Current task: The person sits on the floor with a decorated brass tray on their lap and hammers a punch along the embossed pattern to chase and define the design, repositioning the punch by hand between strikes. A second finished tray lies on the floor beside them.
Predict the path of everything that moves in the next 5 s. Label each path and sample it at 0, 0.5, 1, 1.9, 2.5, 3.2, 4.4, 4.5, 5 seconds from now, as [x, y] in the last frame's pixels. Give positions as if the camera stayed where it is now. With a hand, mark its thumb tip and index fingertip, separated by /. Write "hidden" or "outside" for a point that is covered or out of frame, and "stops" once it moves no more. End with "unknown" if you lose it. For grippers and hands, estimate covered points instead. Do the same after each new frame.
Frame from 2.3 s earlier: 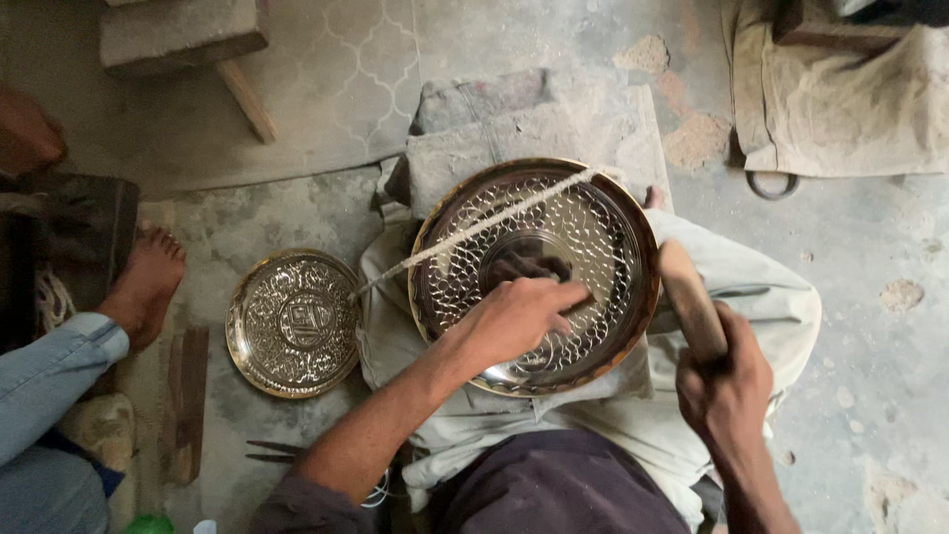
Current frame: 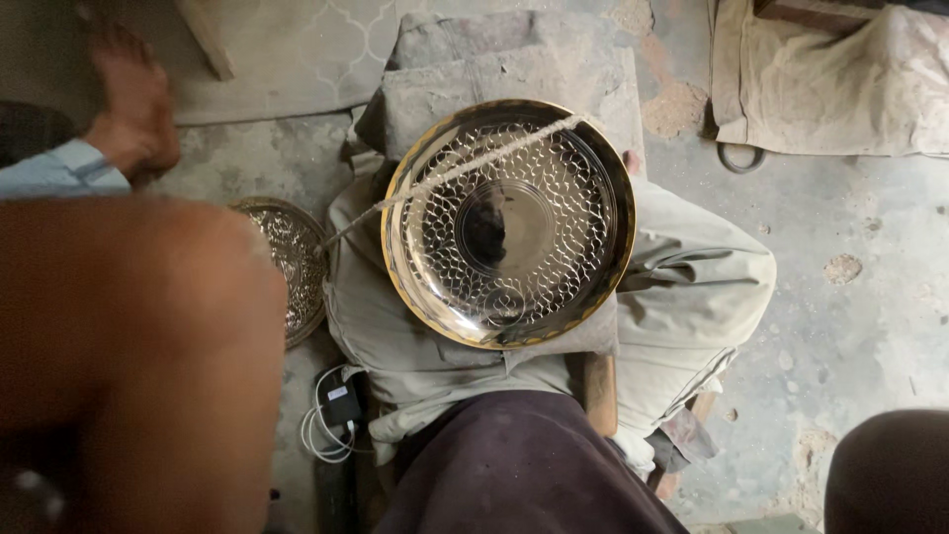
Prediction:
wooden mallet stick: hidden hidden hidden [700, 281] [649, 296] [668, 295] [565, 207] [606, 204] [611, 200]
small metal punch: hidden hidden hidden [533, 257] [567, 277] [537, 252] [475, 273] [473, 284] [499, 261]

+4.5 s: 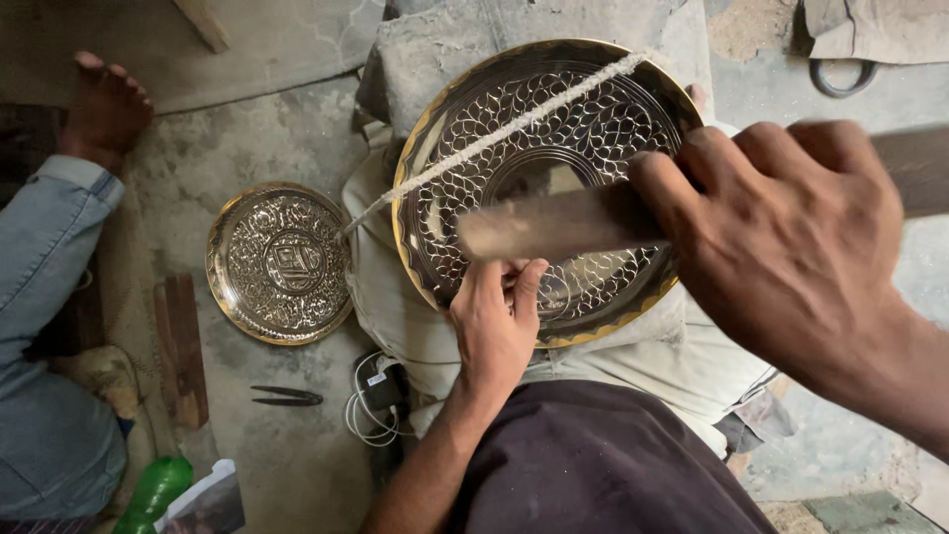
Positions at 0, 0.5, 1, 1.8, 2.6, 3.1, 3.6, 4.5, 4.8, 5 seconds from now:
wooden mallet stick: [697, 200] [717, 208] [753, 322] [820, 223] [661, 203] [640, 204] [688, 199] [749, 286] [739, 236] [688, 193]
small metal punch: [509, 273] [538, 243] [611, 270] [569, 242] [496, 271] [495, 280] [538, 242] [505, 242] [516, 247] [525, 247]
left hand: [545, 262]/[520, 264] [564, 264]/[539, 240] [569, 275]/[603, 269] [565, 267]/[562, 231] [529, 265]/[507, 270] [527, 266]/[497, 262] [558, 271]/[534, 239] [535, 262]/[513, 244] [541, 264]/[517, 235] [543, 267]/[523, 239]
right hand: [666, 196]/[667, 173] [735, 234]/[721, 173] [719, 363]/[741, 323] [736, 294]/[792, 241] [654, 214]/[625, 167] [624, 207]/[578, 136] [757, 239]/[721, 178] [730, 344]/[769, 299] [737, 284]/[778, 242] [694, 254]/[728, 188]

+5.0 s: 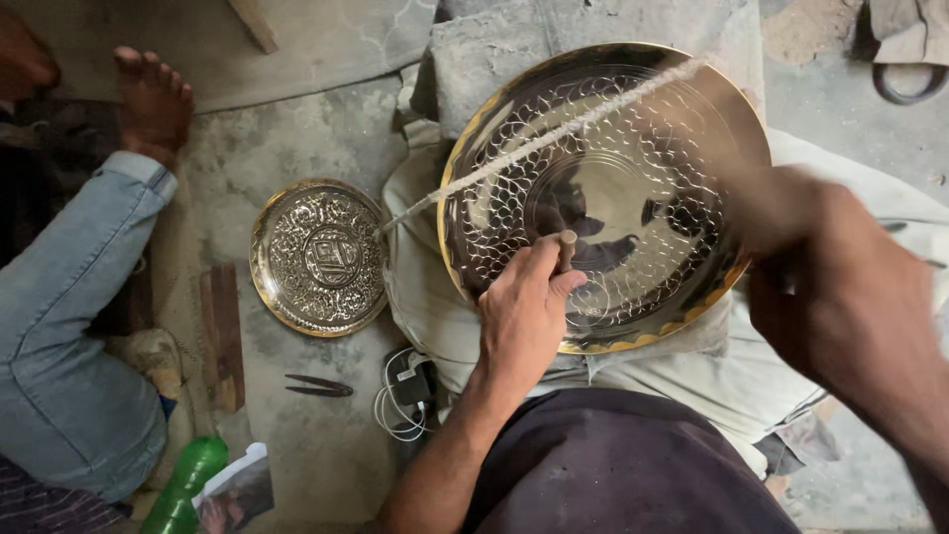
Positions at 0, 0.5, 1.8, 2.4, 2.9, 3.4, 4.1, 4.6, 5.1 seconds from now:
wooden mallet stick: [771, 208] [714, 217] [786, 292] [789, 368] [835, 331] [870, 320] [747, 213] [723, 227] [711, 208]
small metal punch: [565, 252] [530, 287] [605, 269] [645, 304] [645, 300] [572, 255] [539, 265] [534, 293] [530, 287]
left hand: [583, 272]/[564, 244] [560, 277]/[533, 279] [602, 289]/[604, 258] [614, 304]/[625, 302] [612, 304]/[632, 292] [585, 284]/[574, 248] [570, 279]/[539, 271] [568, 284]/[534, 277] [570, 287]/[538, 294]
right hand: [745, 266]/[786, 198] [681, 217]/[651, 164] [799, 310]/[799, 259] [731, 396]/[786, 368] [758, 375]/[804, 343] [800, 366]/[855, 338] [763, 261]/[778, 192] [733, 234]/[694, 182] [708, 214]/[673, 154]

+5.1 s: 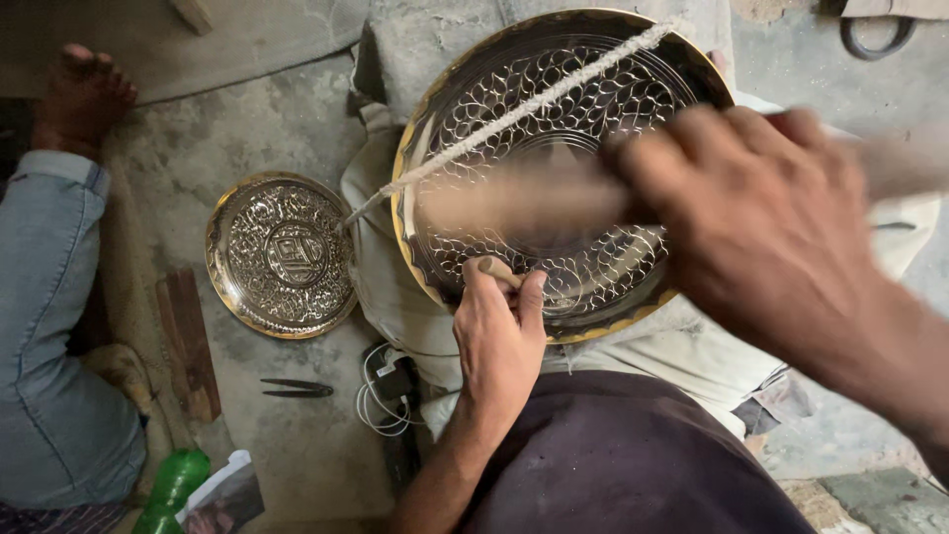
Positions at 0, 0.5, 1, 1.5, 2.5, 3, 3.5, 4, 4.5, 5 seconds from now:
wooden mallet stick: [682, 185] [727, 216] [770, 314] [796, 332] [786, 343] [812, 269] [651, 166] [732, 210] [772, 319] [862, 314]
small metal punch: [503, 276] [553, 251] [615, 270] [623, 293] [638, 291] [541, 242] [515, 274] [565, 252] [616, 273] [632, 268]
left hand: [544, 273]/[512, 282] [577, 278]/[548, 245] [595, 292]/[596, 262] [581, 297]/[613, 289] [596, 299]/[627, 287] [573, 271]/[552, 243] [556, 281]/[524, 283] [585, 282]/[554, 259] [600, 291]/[604, 259] [606, 292]/[618, 263]
right hand: [679, 192]/[641, 130] [790, 227]/[759, 161] [791, 355]/[792, 302] [757, 378]/[788, 339] [761, 384]/[788, 333] [778, 332]/[808, 265] [698, 226]/[681, 129] [794, 245]/[763, 186] [824, 362]/[812, 295] [809, 350]/[822, 305]

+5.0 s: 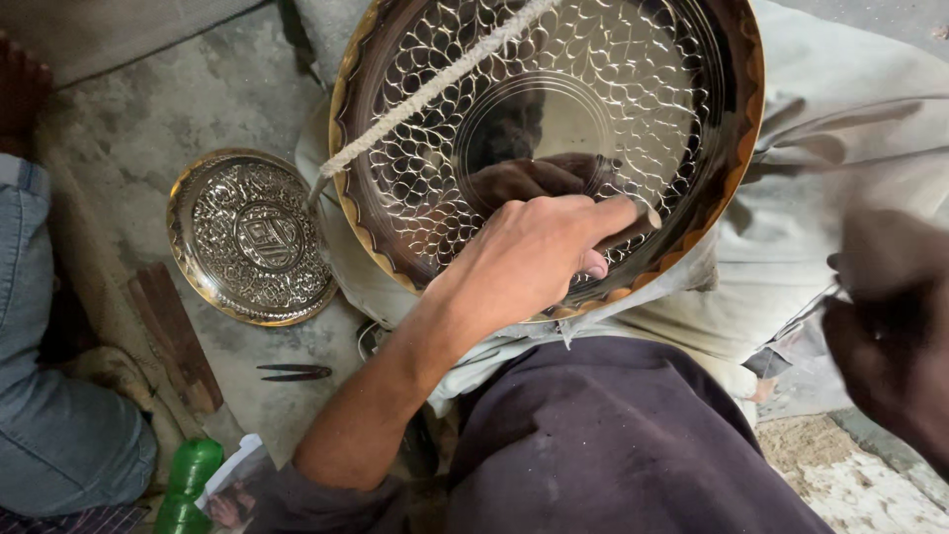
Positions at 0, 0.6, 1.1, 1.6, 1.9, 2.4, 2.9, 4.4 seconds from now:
wooden mallet stick: [890, 252] [711, 176] [618, 129] [697, 111] [751, 174] [902, 188] [821, 153] [827, 219]
small metal punch: [630, 228] [535, 223] [501, 245] [537, 228] [575, 215] [543, 200] [569, 179] [619, 213]
left hand: [602, 258]/[614, 224] [564, 237]/[529, 224] [551, 241]/[512, 247] [575, 244]/[540, 222] [595, 247]/[562, 216] [570, 231]/[547, 191] [608, 205]/[574, 189] [610, 245]/[606, 212]
right hand: [829, 296]/[844, 245] [778, 176]/[749, 117] [685, 175]/[657, 82] [781, 151]/[720, 82] [837, 186]/[776, 141] [835, 279]/[887, 232] [785, 200]/[825, 161] [822, 235]/[843, 169]

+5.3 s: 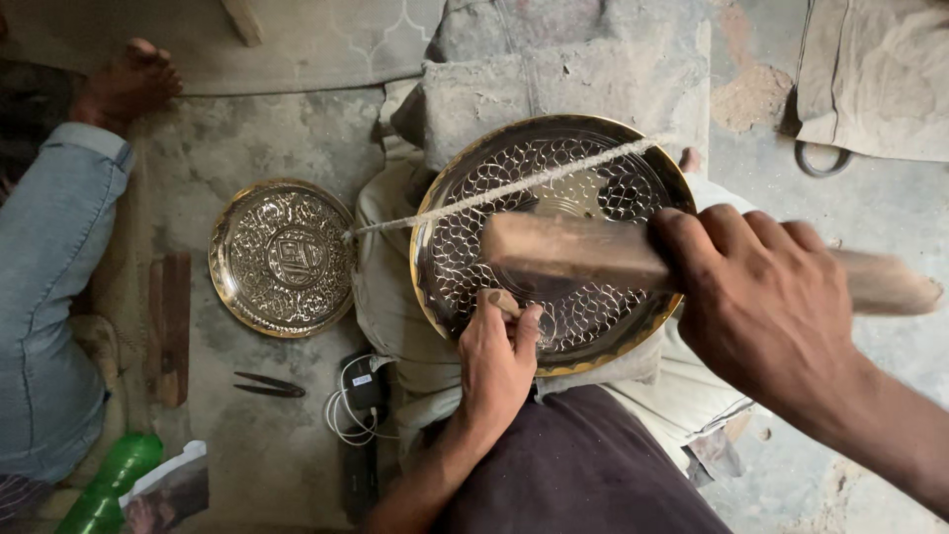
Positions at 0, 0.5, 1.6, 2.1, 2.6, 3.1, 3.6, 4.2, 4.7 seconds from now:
wooden mallet stick: [704, 264] [664, 254] [765, 335] [767, 311] [691, 267] [680, 268] [638, 265] [714, 271] [761, 290]
small metal punch: [506, 306] [512, 311] [581, 288] [597, 297] [533, 292] [511, 309] [515, 318] [545, 295] [557, 270]
left hand: [538, 306]/[516, 308] [546, 309]/[521, 311] [590, 316]/[577, 287] [591, 320]/[597, 283] [561, 306]/[537, 295] [539, 309]/[519, 306] [550, 310]/[532, 306] [572, 309]/[548, 293] [578, 296]/[560, 263]
right hand: [697, 267]/[668, 230] [641, 262]/[622, 213] [765, 346]/[754, 303] [749, 339]/[747, 295] [713, 281]/[698, 242] [667, 257]/[651, 224] [657, 254]/[638, 232] [732, 294]/[715, 249] [787, 324]/[782, 267]

